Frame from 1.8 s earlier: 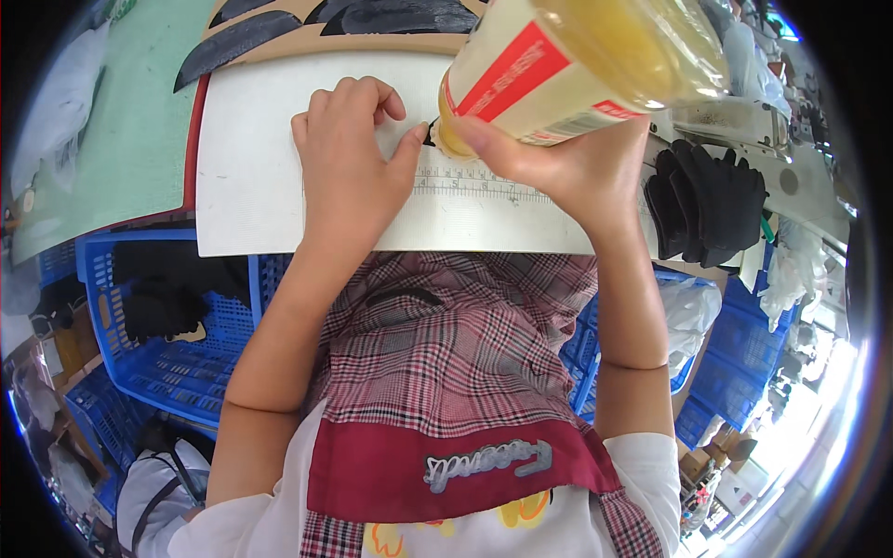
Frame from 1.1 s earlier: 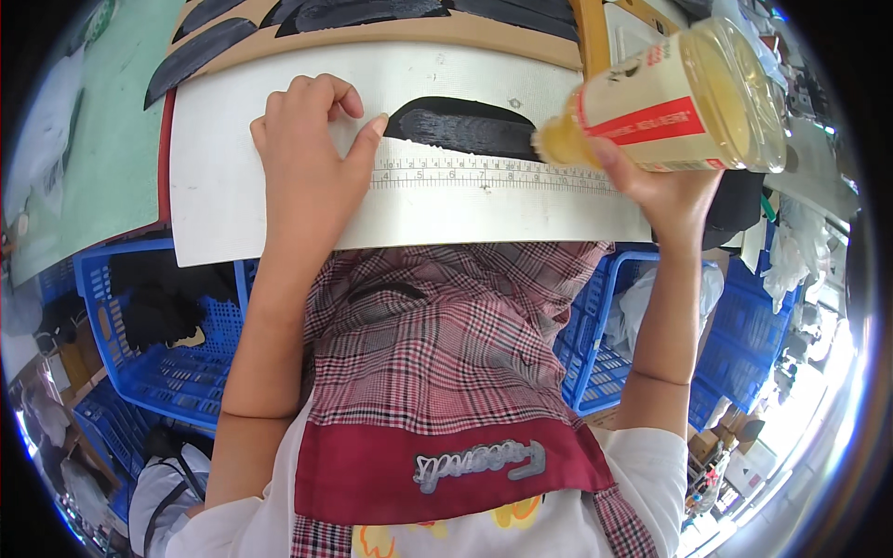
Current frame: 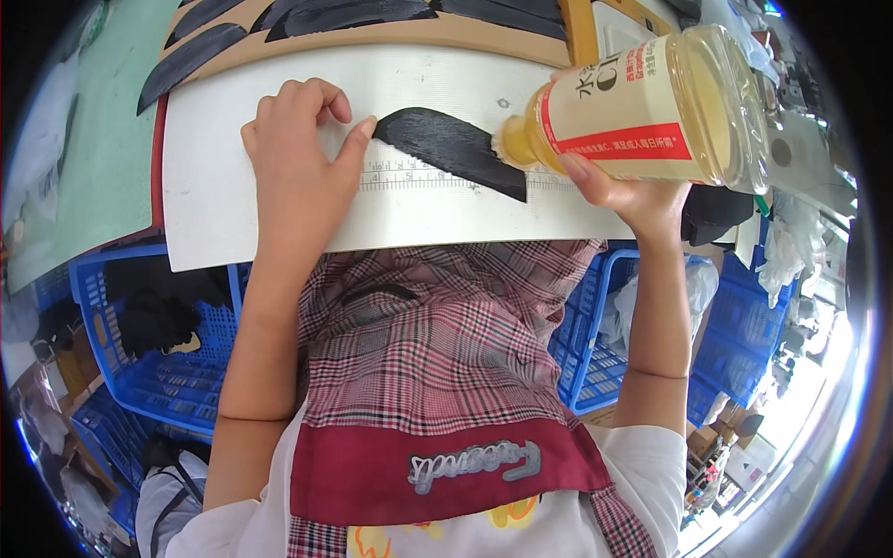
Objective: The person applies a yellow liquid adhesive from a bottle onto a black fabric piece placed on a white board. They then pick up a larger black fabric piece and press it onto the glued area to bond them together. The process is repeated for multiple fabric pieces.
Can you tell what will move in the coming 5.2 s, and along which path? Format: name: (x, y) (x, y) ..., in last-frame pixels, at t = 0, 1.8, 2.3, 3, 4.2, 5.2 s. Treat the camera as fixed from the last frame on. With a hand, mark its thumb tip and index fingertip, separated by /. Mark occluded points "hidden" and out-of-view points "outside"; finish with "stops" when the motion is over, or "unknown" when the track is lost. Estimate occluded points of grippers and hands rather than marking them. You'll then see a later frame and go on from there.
plastic bottle of yellow glue: (635, 119) (171, 63) (180, 90) (199, 91) outside outside
white bottle cap: hidden hidden outside (233, 33) hidden hidden
left hand: (362, 128)/(340, 117) (255, 88)/(230, 35) (298, 152)/(228, 69) (303, 138)/(237, 63) outside (542, 180)/(547, 157)
right hand: (553, 162)/(603, 81) outside outside (145, 109)/(140, 4) (694, 243)/(734, 221) (695, 188)/(707, 176)

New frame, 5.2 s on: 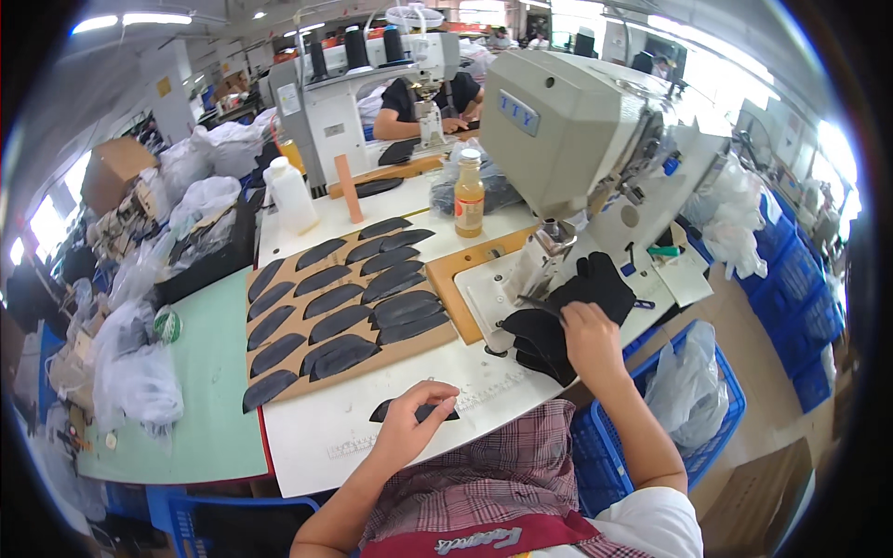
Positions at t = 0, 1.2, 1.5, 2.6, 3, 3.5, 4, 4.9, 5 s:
small curved black fabric piece: (414, 410) (452, 403) (452, 403) (395, 352) (416, 357) (400, 374) (403, 371) (414, 423) (415, 425)
large scalloped black fabric piece: (575, 307) (308, 445) (305, 459) (401, 412) stops
left hand: (453, 405)/(455, 392) (252, 455)/(267, 443) (249, 467)/(261, 457) (405, 407)/(423, 401) (403, 406)/(408, 407) (371, 371)/(356, 371) (375, 372)/(361, 368) (366, 452)/(359, 452) (369, 454)/(363, 454)
right hand: (566, 330)/(566, 316) (395, 420)/(395, 414) (392, 415)/(392, 412) (417, 314)/(410, 301) (450, 329)/(444, 314) (438, 387)/(428, 384) (432, 385)/(425, 384) (459, 401)/(463, 400) (460, 403)/(465, 402)

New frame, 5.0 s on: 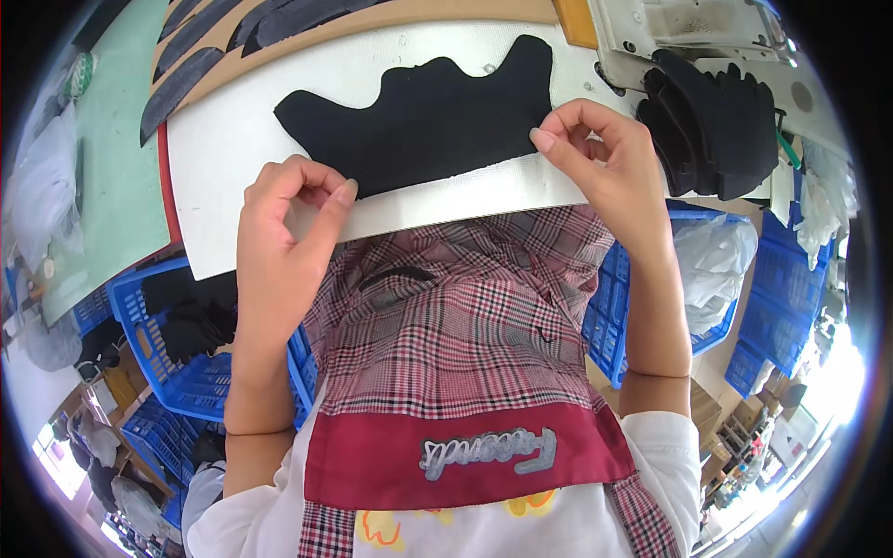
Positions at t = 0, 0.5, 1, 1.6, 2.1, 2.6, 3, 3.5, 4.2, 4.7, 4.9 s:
small curved black fabric piece: (441, 148) (437, 150) (439, 155) (435, 152) (462, 146) (482, 140) hidden hidden hidden hidden hidden
small curved black fabric piece: (179, 88) (179, 88) (179, 88) (179, 88) (179, 88) (179, 88) (179, 88) (179, 88) (179, 88) (176, 89) (192, 72)
large scalloped black fabric piece: (430, 119) (430, 119) (430, 119) (430, 119) (427, 118) (450, 113) (335, 99) (107, 176) (104, 187) stops
large scalloped black fabric piece: hidden hidden hidden hidden hidden hidden (696, 102) (760, 120) (406, 150) (402, 138) (402, 138)
left hand: (347, 194)/(335, 193) (351, 192)/(339, 196) (347, 193)/(336, 196) (348, 200)/(325, 195) (434, 269)/(390, 151) (466, 255)/(424, 119) (250, 179)/(258, 112) (138, 166)/(113, 158) (145, 133)/(156, 131) (113, 122)/(157, 116) (110, 122)/(160, 104)
right hand: (540, 138)/(546, 139) (528, 139)/(540, 142) (528, 143)/(538, 142) (524, 145)/(536, 142) (516, 152)/(534, 121) (598, 191)/(651, 127) (712, 150)/(723, 124) (781, 179)/(792, 140) (368, 256)/(353, 153) (168, 134)/(147, 116) (164, 115)/(151, 108)

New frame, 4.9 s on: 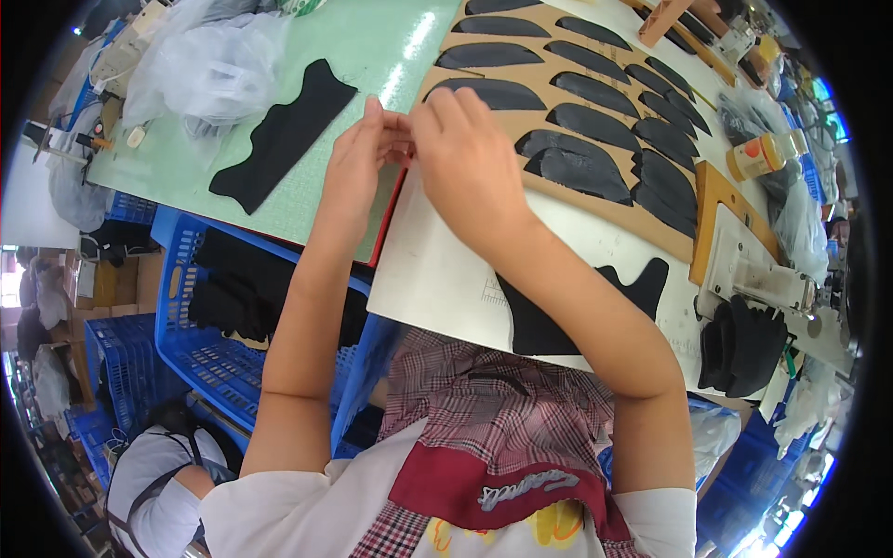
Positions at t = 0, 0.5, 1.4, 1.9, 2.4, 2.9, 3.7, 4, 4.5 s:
small curved black fabric piece: (496, 149) (637, 213) (600, 332) (598, 328) (596, 327) (581, 321) (584, 320) (586, 323) (570, 324)
left hand: (370, 96)/(414, 126) (508, 192)/(563, 211) (533, 324)/(530, 312) (525, 339)/(518, 336) (533, 329)/(527, 318) (524, 325)/(520, 296) (526, 324)/(524, 295) (535, 330)/(542, 289) (548, 387)/(563, 298)
right hand: (426, 145)/(423, 129) (703, 213)/(710, 184) (662, 329)/(674, 313) (649, 333)/(648, 328) (643, 336)/(650, 322) (630, 325)/(643, 307) (628, 327)/(642, 312) (627, 330)/(636, 321) (560, 370)/(603, 317)

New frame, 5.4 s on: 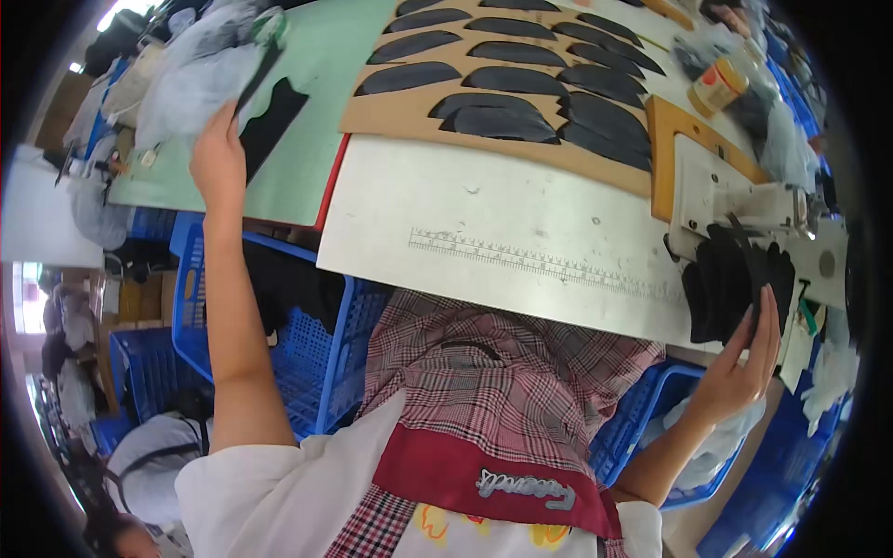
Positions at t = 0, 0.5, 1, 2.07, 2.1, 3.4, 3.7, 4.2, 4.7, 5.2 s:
small curved black fabric piece: (500, 124) (500, 124) (509, 123) (692, 139) (685, 149) (557, 260) (546, 263) (538, 261) stops
large scalloped black fabric piece: (255, 81) (268, 133) stops
large scalloped black fabric piece: (754, 272) (552, 244) (536, 244) stops
left hand: (235, 123)/(233, 106) (351, 158)/(337, 135) (426, 126)/(435, 109) (424, 113)/(423, 101) (427, 113)/(424, 102) (487, 267)/(494, 230) (479, 265)/(486, 221) (476, 268)/(485, 222) stops
right hand: (745, 309)/(758, 283) (481, 291)/(506, 252) (483, 168)/(482, 156) (744, 152)/(728, 132) (741, 159)/(725, 141) (614, 269)/(619, 261) (595, 270)/(602, 254) (590, 273)/(600, 248) stops

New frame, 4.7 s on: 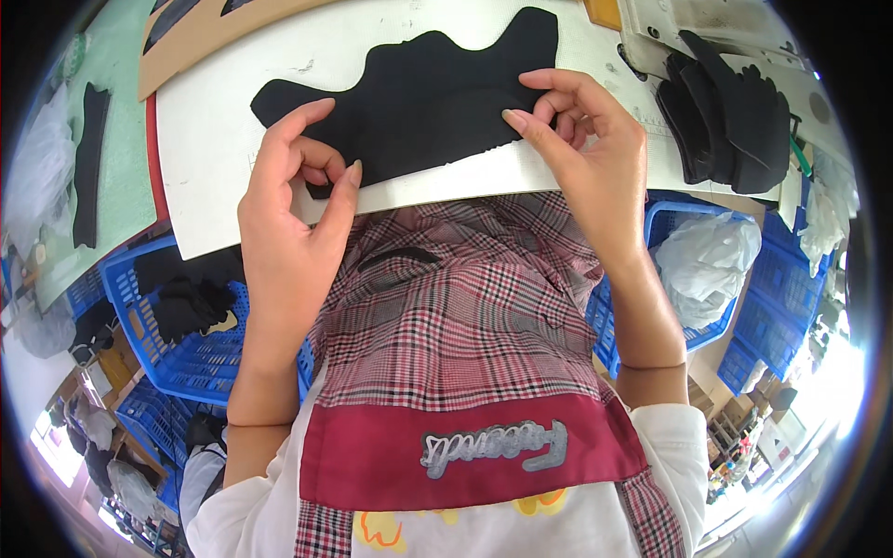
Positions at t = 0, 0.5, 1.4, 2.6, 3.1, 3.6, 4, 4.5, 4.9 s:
small curved black fabric piece: outside outside outside outside outside outside outside outside (530, 74)
large scalloped black fabric piece: (416, 98) (416, 98) (409, 105) (84, 163) stops
large scalloped black fabric piece: hidden hidden hidden (764, 110) (358, 119) (365, 134) stops
left hand: (349, 174)/(336, 109) (346, 173)/(333, 108) (416, 265)/(352, 153) (93, 177)/(79, 158) (251, 11)/(221, 16) (250, 17)/(230, 17) outside (359, 50)/(416, 37) (412, 163)/(395, 159)
right hand: (515, 122)/(527, 85) (515, 124)/(525, 87) (498, 142)/(502, 110) (758, 179)/(778, 133) (338, 216)/(367, 117) (391, 86)/(400, 37) (306, 2)/outside outside (610, 63)/(605, 20)

